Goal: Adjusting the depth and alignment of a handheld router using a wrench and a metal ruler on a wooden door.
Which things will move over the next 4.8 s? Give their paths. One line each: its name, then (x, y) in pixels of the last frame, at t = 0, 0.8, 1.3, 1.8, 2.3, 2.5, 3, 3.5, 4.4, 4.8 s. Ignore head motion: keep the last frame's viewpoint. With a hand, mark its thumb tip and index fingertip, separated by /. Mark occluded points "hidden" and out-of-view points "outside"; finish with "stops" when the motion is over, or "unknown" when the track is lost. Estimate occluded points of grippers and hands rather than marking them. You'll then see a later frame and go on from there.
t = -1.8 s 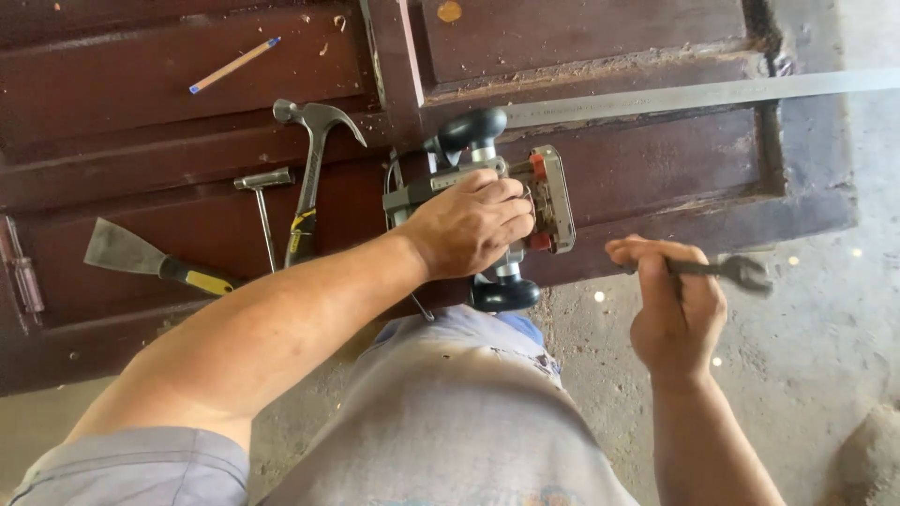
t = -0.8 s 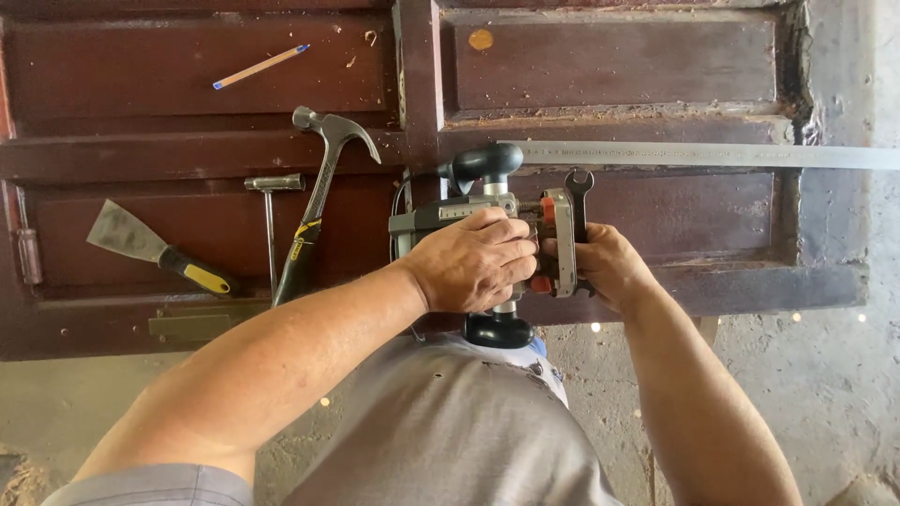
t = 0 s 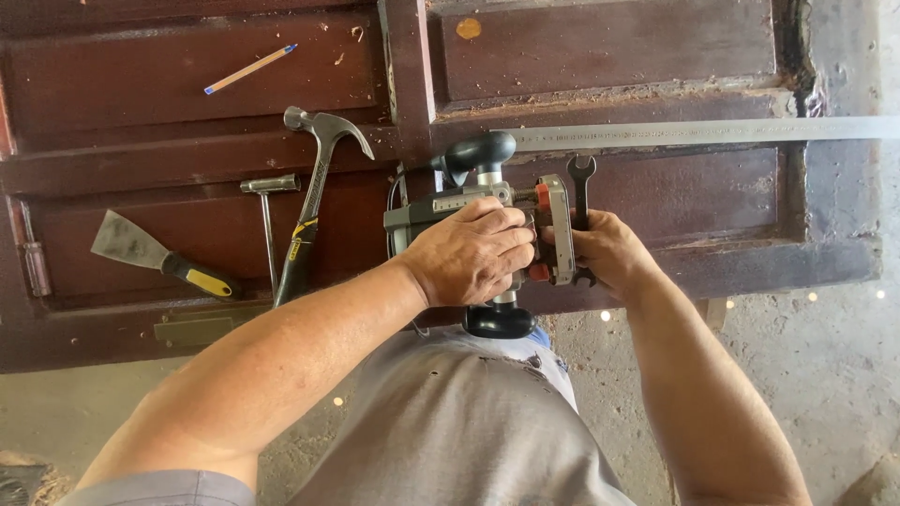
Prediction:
dark open-ended wrench: (582, 219) (652, 253) (658, 292) (567, 281) (546, 292) (556, 272) (537, 190) (596, 255) (554, 260) (551, 194)
grey plunge router with black handles: (482, 235) (479, 238) (476, 241) (471, 242) stops
right hand: (529, 231)/(543, 245) (654, 213)/(627, 241) (646, 282)/(624, 281) (550, 277)/(545, 271) (529, 287)/(524, 275) (536, 269)/(535, 253) (520, 189)/(527, 189) (583, 254)/(573, 253) (553, 276)/(550, 272) (537, 196)/(542, 197)

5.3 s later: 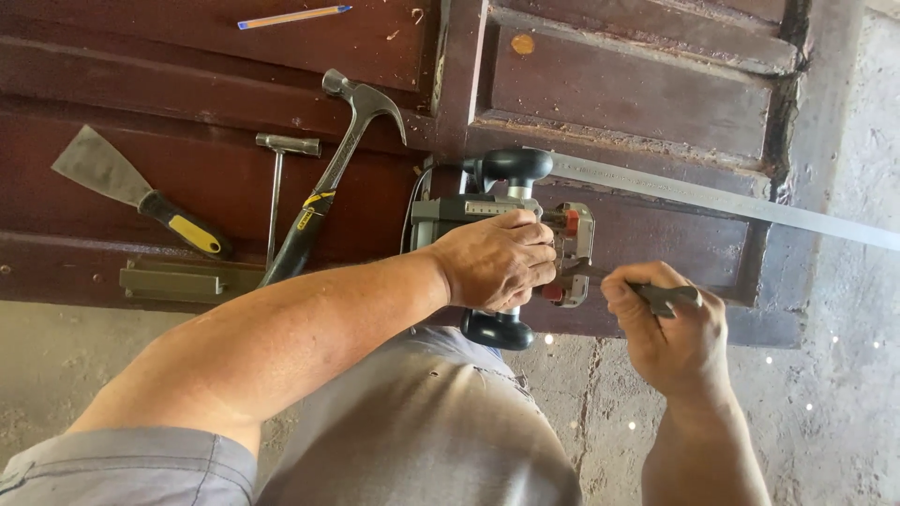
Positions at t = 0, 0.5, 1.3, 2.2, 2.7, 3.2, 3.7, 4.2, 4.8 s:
dark open-ended wrench: (636, 287) (589, 298) (607, 229) (588, 298) (580, 308) (595, 267) (613, 227) (629, 314) (588, 301)
right hand: (616, 277)/(611, 287) (579, 309)/(573, 306) (599, 223)/(591, 233) (575, 305)/(578, 303) (568, 320)/(568, 313) (579, 268)/(577, 262) (595, 221)/(596, 232) (612, 307)/(605, 300) (574, 311)/(574, 304)

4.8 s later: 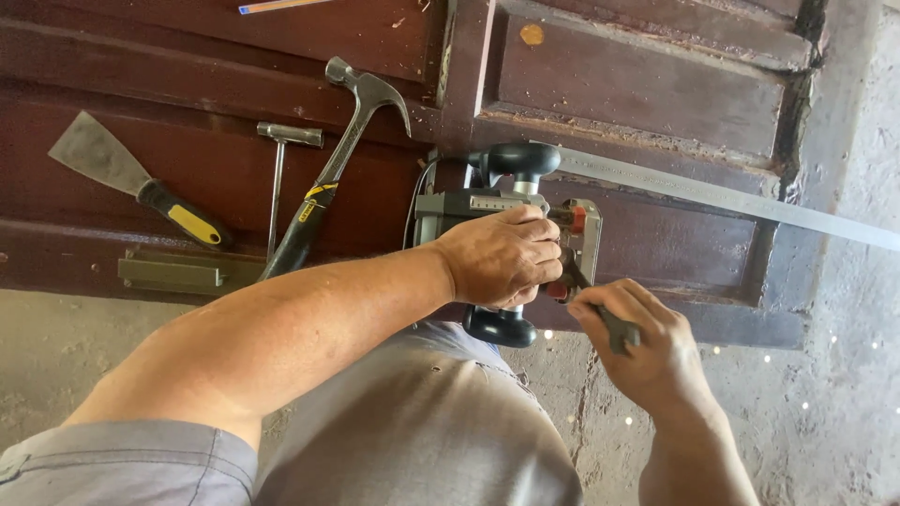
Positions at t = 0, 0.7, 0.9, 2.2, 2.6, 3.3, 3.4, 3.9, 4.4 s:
dark open-ended wrench: (595, 302) (606, 257) (604, 213) (601, 279) (604, 246) (608, 228) (603, 237) (691, 264) (593, 302)
right hand: (580, 313)/(580, 305) (588, 250)/(586, 249) (587, 211)/(583, 210) (592, 281)/(578, 286) (589, 244)/(591, 218) (596, 223)/(590, 215) (598, 223)/(592, 228) (695, 258)/(672, 265) (589, 322)/(590, 323)

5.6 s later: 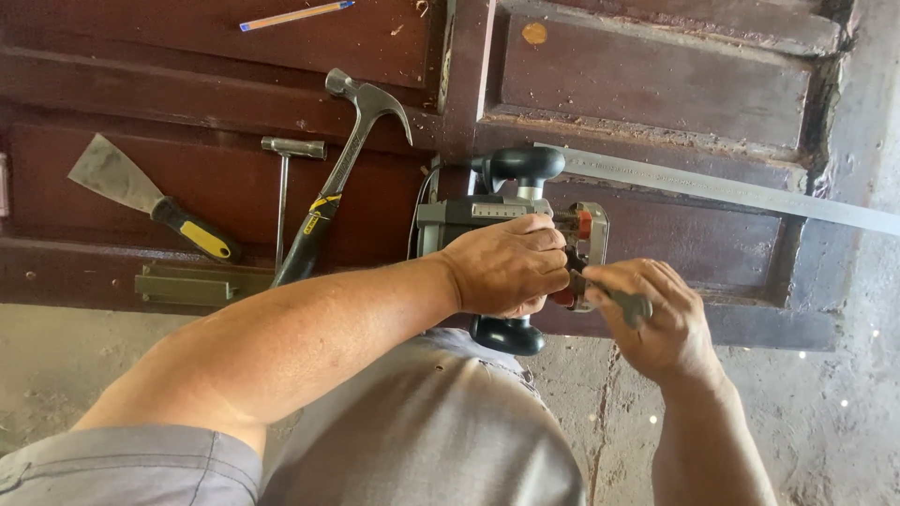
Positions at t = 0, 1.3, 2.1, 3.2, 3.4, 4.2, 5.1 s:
dark open-ended wrench: (607, 288) (604, 236) (597, 280) (595, 319) (590, 320) (593, 314) (595, 286)
right hand: (597, 299)/(587, 284) (587, 254)/(584, 215) (591, 265)/(591, 271) (584, 344)/(596, 345) (563, 358)/(586, 346) (570, 339)/(585, 329) (597, 282)/(574, 291)

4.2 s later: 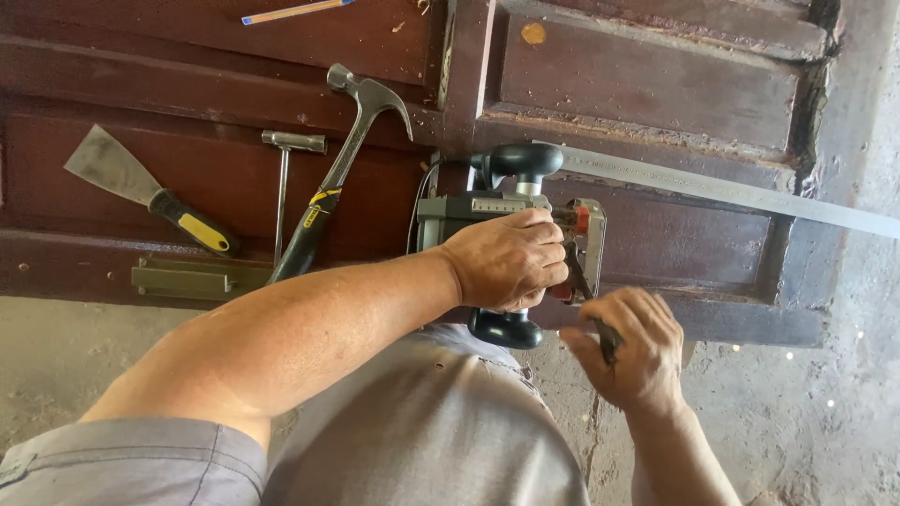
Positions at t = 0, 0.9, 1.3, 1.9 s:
dark open-ended wrench: (591, 301) (593, 273) (591, 267) (580, 253)
right hand: (569, 325)/(583, 316) (595, 268)/(572, 278) (595, 263)/(575, 269) (609, 241)/(577, 253)

